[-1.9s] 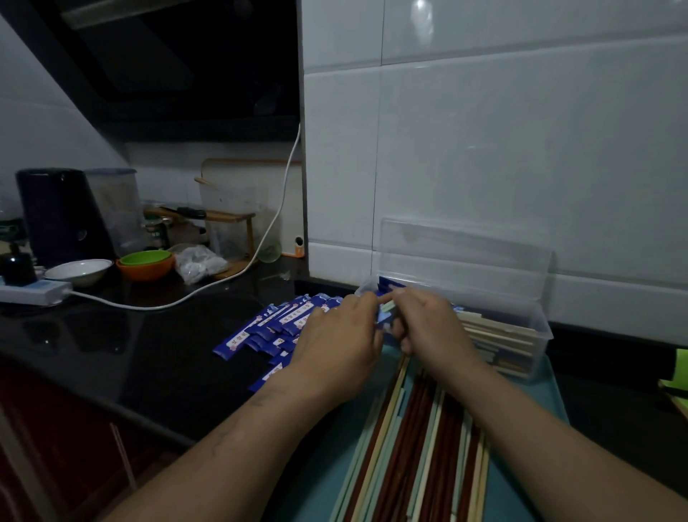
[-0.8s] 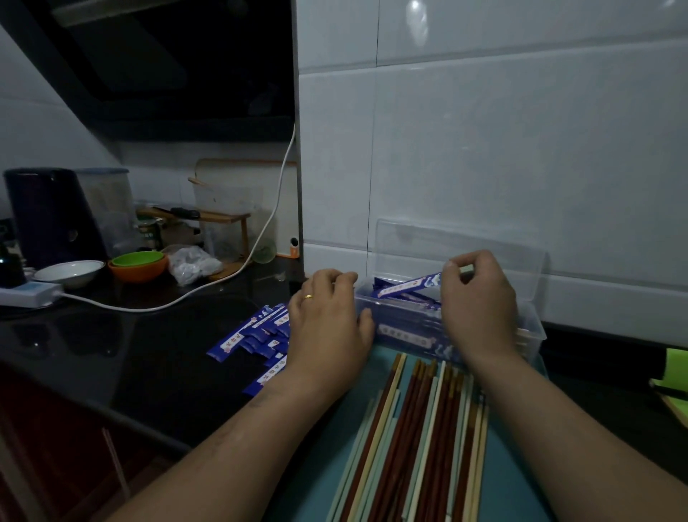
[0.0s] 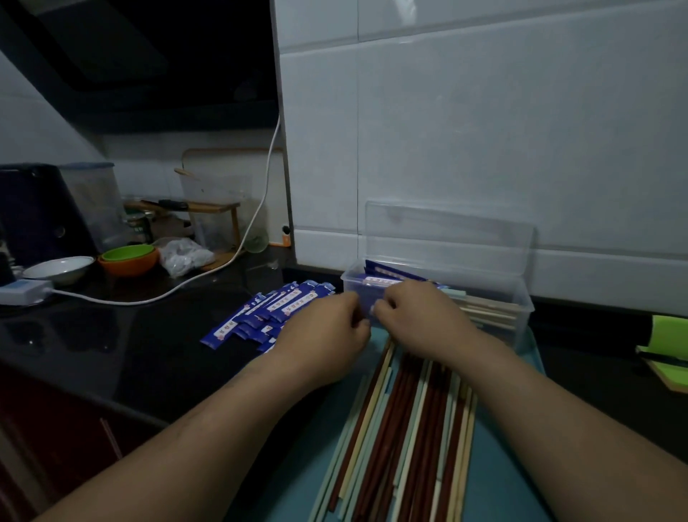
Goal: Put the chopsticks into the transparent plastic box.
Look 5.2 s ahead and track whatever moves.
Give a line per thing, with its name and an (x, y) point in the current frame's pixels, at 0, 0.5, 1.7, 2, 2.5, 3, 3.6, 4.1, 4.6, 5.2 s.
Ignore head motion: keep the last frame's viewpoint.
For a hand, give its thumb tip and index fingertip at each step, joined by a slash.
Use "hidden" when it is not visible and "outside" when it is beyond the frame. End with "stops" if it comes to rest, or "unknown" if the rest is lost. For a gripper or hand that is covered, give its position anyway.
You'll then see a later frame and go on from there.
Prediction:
pair of red-brown gold-tipped chopsticks: hidden hidden (337, 365) (355, 365) (392, 279) (401, 278) (405, 280) (404, 281) (414, 276) (416, 271)
blue paper chopstick sleeve: hidden hidden hidden hidden hidden hidden hidden hidden (341, 299) (358, 307)
bunch of mostly brown chopsticks: (386, 441) (373, 455) (298, 404) stops
left hand: (368, 318)/(363, 325) (413, 386)/(394, 379) (360, 337)/(359, 351) (370, 320)/(387, 340) (329, 291)/(342, 313) (304, 283)/(318, 287) (302, 326)/(298, 330) (289, 331)/(290, 329) (325, 292)/(324, 296) (353, 310)/(356, 300)
right hand: (378, 299)/(391, 320) (383, 305)/(408, 327) (390, 255)/(392, 288) (357, 282)/(356, 318) (421, 239)/(407, 263) (376, 264)/(372, 287) (381, 269)/(377, 294) (381, 269)/(374, 293) (390, 264)/(382, 288) (392, 260)/(385, 287)

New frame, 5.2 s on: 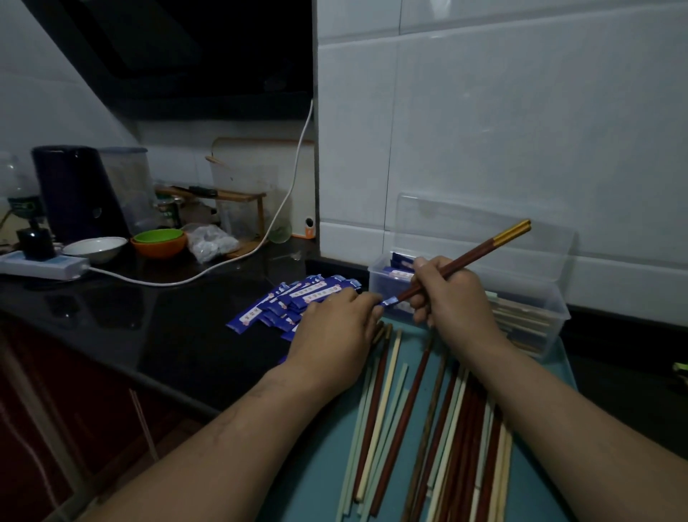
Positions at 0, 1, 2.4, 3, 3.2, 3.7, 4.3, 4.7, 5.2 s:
pair of red-brown gold-tipped chopsticks: (446, 270) (442, 263) (486, 244) (445, 255) (432, 263) (409, 269) (393, 234) (458, 238) (525, 283)
blue paper chopstick sleeve: (385, 302) (349, 262) (365, 287) (374, 299) (396, 288) (400, 287) (384, 262) (398, 247) hidden
left hand: (380, 305)/(383, 296) (344, 273)/(355, 278) (377, 293)/(381, 300) (383, 307)/(390, 303) (399, 294)/(395, 295) (396, 293)/(394, 290) (384, 269)/(381, 268) (434, 261)/(448, 229) (442, 282)/(442, 292)
right hand: (423, 258)/(414, 285) (416, 261)/(411, 288) (477, 231)/(450, 257) (425, 249)/(412, 279) (406, 258)/(396, 283) (436, 252)/(414, 277) (405, 260)/(394, 295) (451, 241)/(436, 266) (462, 241)/(450, 265)

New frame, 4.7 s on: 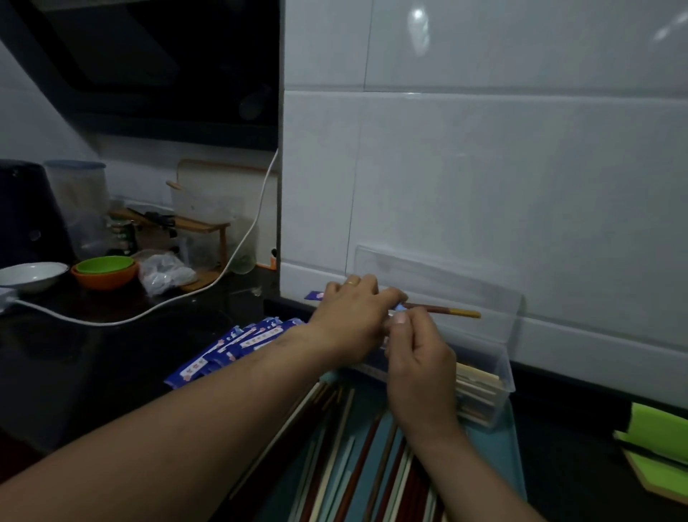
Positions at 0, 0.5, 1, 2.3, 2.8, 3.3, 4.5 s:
pair of red-brown gold-tipped chopsticks: (411, 306) (471, 364) (471, 364) hidden hidden hidden hidden
left hand: (390, 319)/(406, 286) (396, 345)/(396, 354) (401, 336)/(397, 329) (302, 446)/(290, 439) (260, 426)/(267, 428) (279, 440)/(279, 436) (338, 457)/(319, 484)
right hand: (402, 312)/(387, 335) (412, 312)/(401, 334) (415, 311)/(404, 333) (328, 423)/(343, 440) (293, 459)/(301, 471) (289, 448)/(310, 435) (332, 411)/(334, 430)

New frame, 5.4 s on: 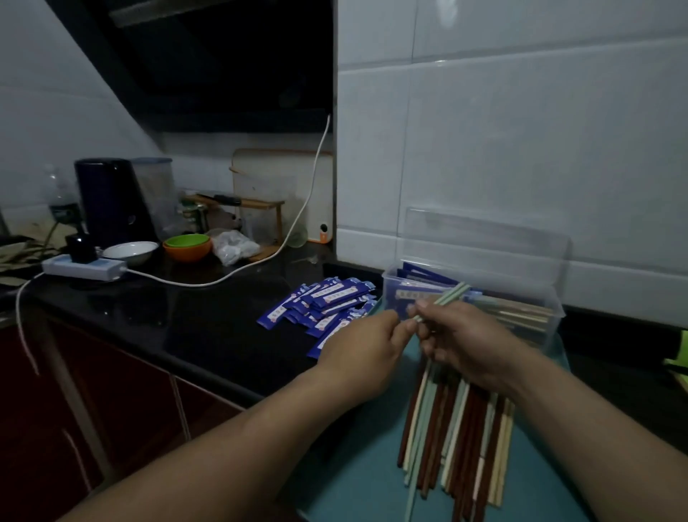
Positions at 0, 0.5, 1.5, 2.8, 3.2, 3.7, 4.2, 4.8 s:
pair of pale green chopsticks: (421, 316) (426, 327) (435, 317) (462, 288) (422, 312) (420, 316) (424, 318) (421, 310)
left hand: (412, 319)/(395, 342) (340, 332)/(324, 327) (389, 330)/(380, 323) (402, 330)/(388, 331) (407, 336)/(398, 332) (410, 332)/(395, 328) (411, 327)/(400, 320) (405, 326)/(412, 283)
right hand: (414, 301)/(405, 315) (425, 309)/(419, 325) (432, 294)/(426, 312) (473, 263)/(456, 283) (419, 297)/(399, 303) (418, 296)/(413, 318) (424, 292)/(407, 325) (424, 302)/(424, 309)

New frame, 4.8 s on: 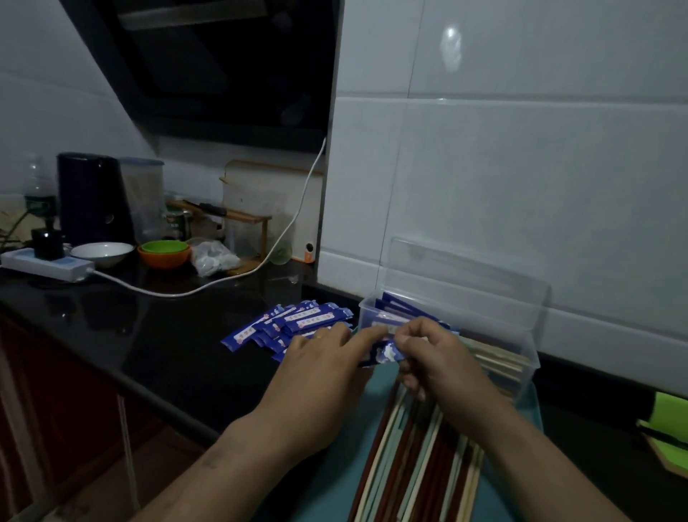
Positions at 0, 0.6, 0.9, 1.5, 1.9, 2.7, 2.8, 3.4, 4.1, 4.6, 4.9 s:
pair of pale green chopsticks: (393, 347) (428, 341) (444, 339) (474, 335) (474, 335) (474, 335) (474, 335) (474, 335) (474, 335) hidden hidden
blue paper chopstick sleeve: (382, 351) (414, 327) (428, 317) (428, 317) (428, 317) (428, 317) (428, 317) (428, 317) (428, 317) hidden hidden
pair of red-brown gold-tipped chopsticks: hidden hidden hidden hidden hidden (385, 470) (385, 470) (371, 423) (369, 398) (440, 328) (434, 327)
left hand: (374, 363)/(386, 317) (410, 307)/(441, 276) (395, 358)/(394, 355) (424, 411)/(415, 397) (406, 406)/(408, 401) (427, 426)/(397, 423) (426, 427)/(397, 422) (410, 384)/(402, 387) (407, 360)/(403, 382) (384, 333)/(387, 370) (380, 324)/(386, 361)
right hand: (397, 339)/(397, 346) (475, 307)/(467, 305) (457, 314)/(447, 318) (425, 368)/(427, 373) (427, 373)/(428, 378) (427, 373)/(427, 385) (430, 368)/(429, 386) (429, 374)/(431, 390) (422, 338)/(411, 357) (465, 293)/(458, 311) (443, 297)/(439, 312)

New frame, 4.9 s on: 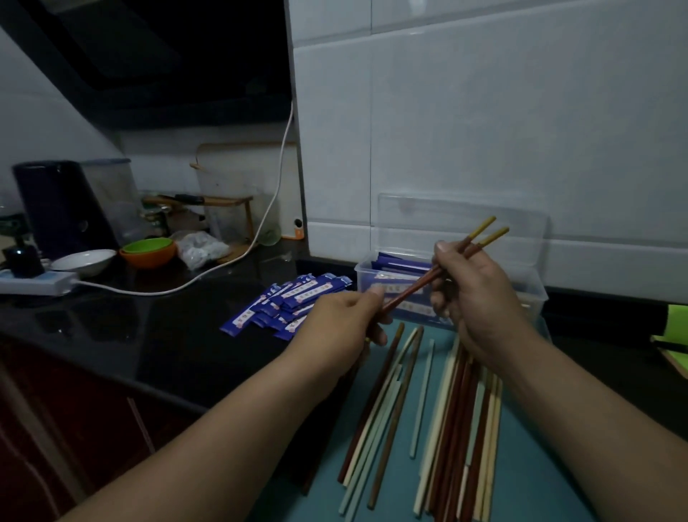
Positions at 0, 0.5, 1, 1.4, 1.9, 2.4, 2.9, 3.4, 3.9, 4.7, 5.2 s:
pair of red-brown gold-tipped chopsticks: (432, 276) (451, 271) (443, 278) (442, 278) (475, 259) (500, 251) (467, 260) (428, 288) (426, 302) (433, 246) hidden
blue paper chopstick sleeve: hidden (309, 332) (319, 318) (321, 295) (381, 313) (377, 313) (387, 311) (372, 347) (372, 350) (376, 253) (447, 270)
left hand: (376, 282)/(389, 319) (311, 289)/(307, 296) (312, 325)/(301, 335) (318, 296)/(312, 301) (392, 327)/(384, 334) (378, 330)/(370, 339) (396, 327)/(400, 328) (410, 309)/(411, 332) (414, 314)/(410, 336) (408, 249)/(408, 245) (435, 267)/(434, 264)
right hand: (438, 244)/(436, 260) (434, 253)/(423, 276) (423, 261)/(411, 289) (425, 262)/(411, 290) (468, 233)/(452, 264) (502, 222)/(483, 250) (448, 236)/(434, 265) (451, 247)/(448, 243) (456, 244)/(448, 270) (510, 223)/(501, 233) (470, 262)/(462, 281)

